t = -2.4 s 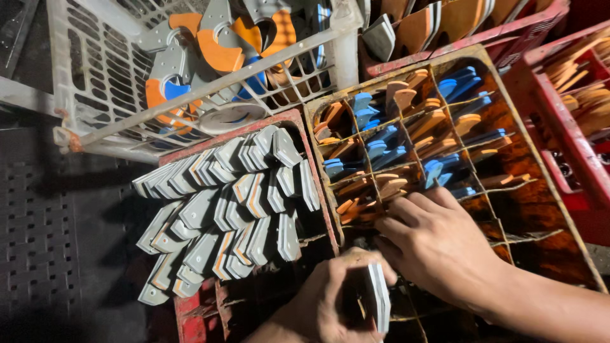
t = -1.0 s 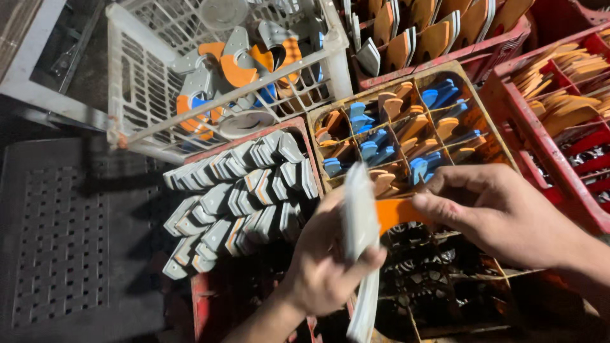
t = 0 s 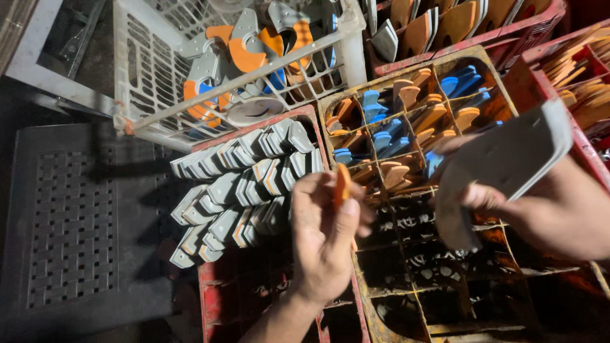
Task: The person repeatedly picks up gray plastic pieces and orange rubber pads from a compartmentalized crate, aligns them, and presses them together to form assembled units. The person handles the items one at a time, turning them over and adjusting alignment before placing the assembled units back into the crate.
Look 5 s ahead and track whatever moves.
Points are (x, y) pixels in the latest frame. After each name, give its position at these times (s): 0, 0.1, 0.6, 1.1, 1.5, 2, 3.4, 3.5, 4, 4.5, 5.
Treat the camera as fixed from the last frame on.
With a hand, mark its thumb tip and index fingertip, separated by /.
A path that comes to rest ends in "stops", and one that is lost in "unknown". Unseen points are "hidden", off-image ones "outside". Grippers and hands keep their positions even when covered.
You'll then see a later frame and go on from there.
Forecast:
gray curved plate stack: (491, 167) (475, 186) (451, 213) (447, 207) (443, 202) (443, 196) (440, 175) (440, 174) (413, 178) (465, 193) (465, 186)
orange rubber pad: (341, 186) (361, 193) (394, 231) (409, 227) (408, 218) (407, 215) (409, 213) (407, 212) (395, 198) (414, 231) (409, 233)
left hand: (350, 208)/(337, 188) (367, 216)/(361, 191) (413, 240)/(403, 206) (412, 235)/(409, 196) (415, 239)/(415, 198) (411, 235)/(417, 221) (430, 262)/(388, 225) (420, 244)/(391, 224) (392, 230)/(379, 221) (410, 252)/(425, 243) (414, 253)/(424, 245)
right hand: (479, 203)/(452, 159) (451, 216)/(428, 176) (425, 228)/(408, 194) (424, 223)/(412, 197) (426, 220)/(415, 188) (422, 223)/(412, 194) (425, 204)/(420, 175) (425, 204)/(423, 174) (426, 208)/(421, 183) (437, 210)/(410, 178) (429, 219)/(406, 197)

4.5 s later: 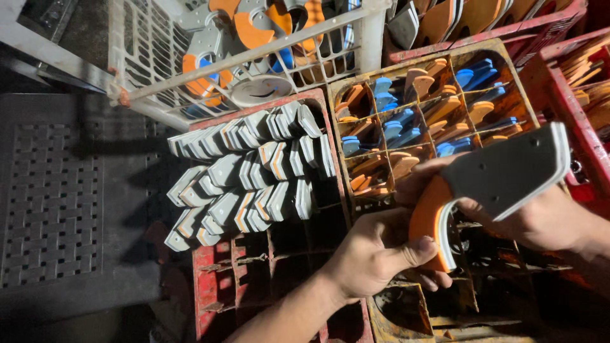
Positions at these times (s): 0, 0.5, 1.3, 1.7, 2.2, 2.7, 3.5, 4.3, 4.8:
gray curved plate stack: (486, 181) (487, 174) (479, 157) (482, 191) (482, 186) (508, 210) (488, 205) (485, 200) (499, 191)
orange rubber pad: (428, 219) (425, 221) (426, 211) (444, 248) (437, 246) (428, 232) (421, 221) (418, 222) (429, 232)
left hand: (428, 240)/(439, 232) (431, 241)/(438, 234) (416, 229)/(434, 230) (450, 268)/(442, 258) (441, 268)/(444, 238) (447, 255)/(434, 230) (434, 244)/(427, 211) (431, 248)/(412, 220) (448, 257)/(425, 211)
right hand: (452, 198)/(425, 165) (448, 206)/(421, 184) (437, 192)/(418, 169) (443, 230)/(410, 198) (442, 223)/(418, 204) (461, 227)/(440, 193) (436, 225)/(426, 192) (417, 214)/(420, 214) (442, 224)/(424, 204)

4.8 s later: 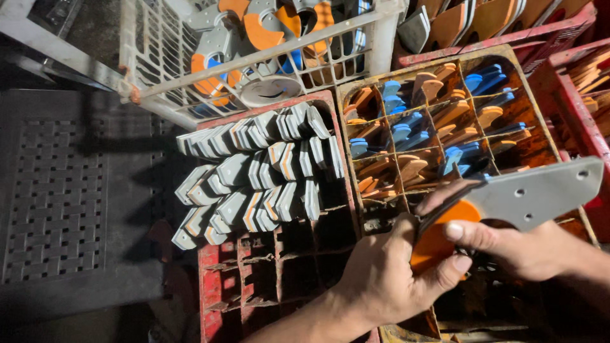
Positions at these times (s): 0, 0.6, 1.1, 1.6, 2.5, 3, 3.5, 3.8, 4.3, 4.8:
gray curved plate stack: (510, 198) (507, 205) (424, 217) (411, 180) (387, 171) (385, 170) (372, 167) (351, 188) (348, 177) (361, 181)
orange rubber pad: (438, 238) (434, 234) hidden hidden (377, 234) (383, 234) (380, 232) (378, 246) (370, 242) (376, 247)
left hand: (459, 263)/(435, 217) (447, 259)/(430, 215) (432, 246)/(447, 237) (408, 217)/(416, 218) (396, 198)/(402, 184) (399, 198)/(400, 182) (395, 194)/(400, 181) (382, 203)/(391, 186) (375, 198)/(384, 187) (386, 207)/(384, 179)
right hand: (451, 230)/(432, 210) (437, 233)/(423, 216) (448, 229)/(428, 215) (440, 202)/(422, 170) (434, 176)/(436, 173) (448, 170)/(443, 167) (433, 171)/(436, 167) (430, 178)/(424, 167) (472, 185)/(463, 186) (455, 202)/(464, 199)

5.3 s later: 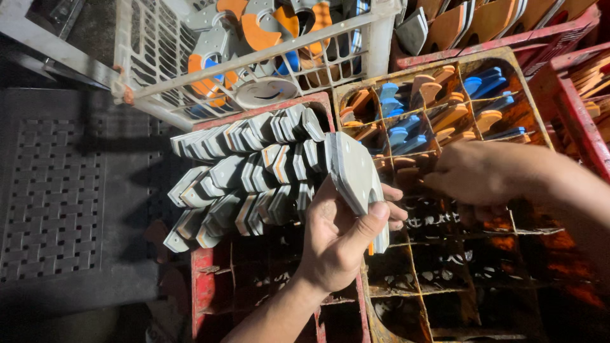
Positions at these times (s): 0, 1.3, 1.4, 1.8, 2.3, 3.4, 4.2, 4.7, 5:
gray curved plate stack: (358, 183) (361, 177) (364, 169) (365, 170) (372, 179) (379, 171) (376, 167) (375, 172) (378, 178)
orange rubber pad: (371, 249) (380, 241) (379, 242) (374, 242) (389, 236) (392, 244) (387, 239) (387, 243) (387, 252)
orange rubber pad: hidden (451, 167) (441, 182) (412, 208) (410, 210) (407, 220) (401, 210) (404, 213) (408, 225)
left hand: (380, 208)/(380, 179) (381, 203)/(392, 198) (382, 198)/(383, 212) (380, 201)/(395, 206) (388, 202)/(391, 203) (401, 209)/(404, 198) (396, 206)/(400, 198) (397, 210)/(401, 199) (399, 218)/(408, 205)
right hand: (433, 179)/(457, 203) (478, 140)/(464, 126) (465, 151)/(451, 147) (422, 173)/(411, 170) (414, 199)/(412, 169) (413, 198)/(403, 174) (416, 264)/(402, 176) (412, 266)/(407, 182) (429, 231)/(409, 181)

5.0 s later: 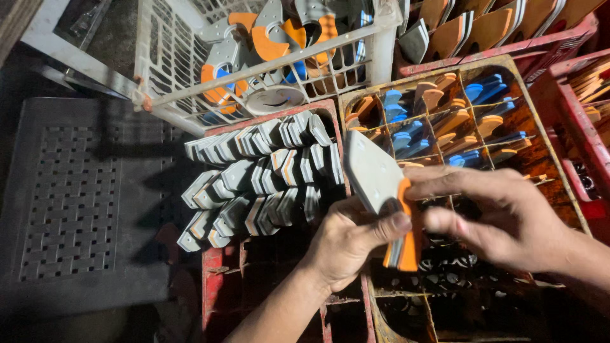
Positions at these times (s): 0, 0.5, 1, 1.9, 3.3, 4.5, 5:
gray curved plate stack: (379, 183) (416, 148) (416, 167) (415, 167) (414, 170) (411, 156) (417, 228)
orange rubber pad: (388, 255) hidden hidden hidden (390, 239) hidden (398, 233)
orange rubber pad: (409, 229) (417, 208) (414, 228) (420, 230) (418, 225) (407, 214) (406, 245)
left hand: (400, 222)/(409, 210) (423, 241)/(421, 225) (429, 259)/(437, 250) (444, 275)/(389, 254) (421, 248)/(399, 249) (437, 249)/(407, 197) (430, 251)/(404, 226)
right hand: (429, 235)/(410, 186) (441, 188)/(452, 158) (442, 204)/(451, 195) (442, 201)/(449, 193) (432, 193)/(402, 190) (431, 195)/(434, 196) (447, 229)/(423, 205)

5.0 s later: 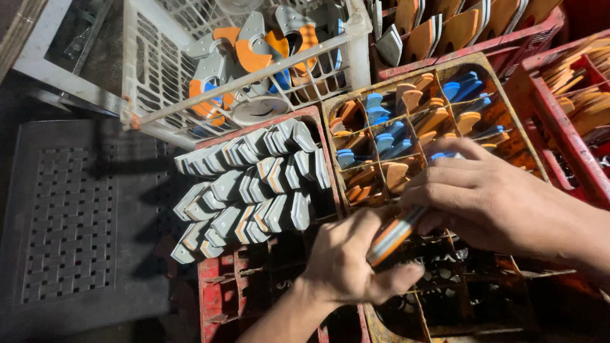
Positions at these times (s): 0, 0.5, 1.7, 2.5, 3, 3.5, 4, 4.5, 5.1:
gray curved plate stack: (402, 229) (393, 224) (174, 15) (219, 38) stops
orange rubber pad: (383, 234) (381, 226) (165, 9) hidden hidden hidden hidden hidden hidden
orange rubber pad: (394, 246) (390, 239) (189, 13) (218, 67) stops
gray curved plate stack: (300, 211) (300, 211) (300, 211) (300, 211) (307, 221) (331, 223) (341, 231) (391, 166) (375, 166)
orange rubber pad: hidden hidden hidden hidden (469, 171) (420, 175) (412, 233) (442, 197) (418, 159)
left hand: (412, 251)/(388, 228) (401, 234)/(374, 237) (192, 25)/(184, 1) (313, 244)/(287, 193) (310, 241)/(301, 215) (334, 289)/(335, 283) (323, 233)/(301, 194) (411, 213)/(416, 193) (386, 199)/(390, 189)
right hand: (431, 229)/(405, 206) (434, 221)/(400, 192) (455, 151)/(446, 131) (399, 191)/(407, 176) (487, 119)/(488, 128) (428, 203)/(408, 152) (417, 245)/(400, 207) (434, 198)/(427, 176) (423, 178)/(422, 151)

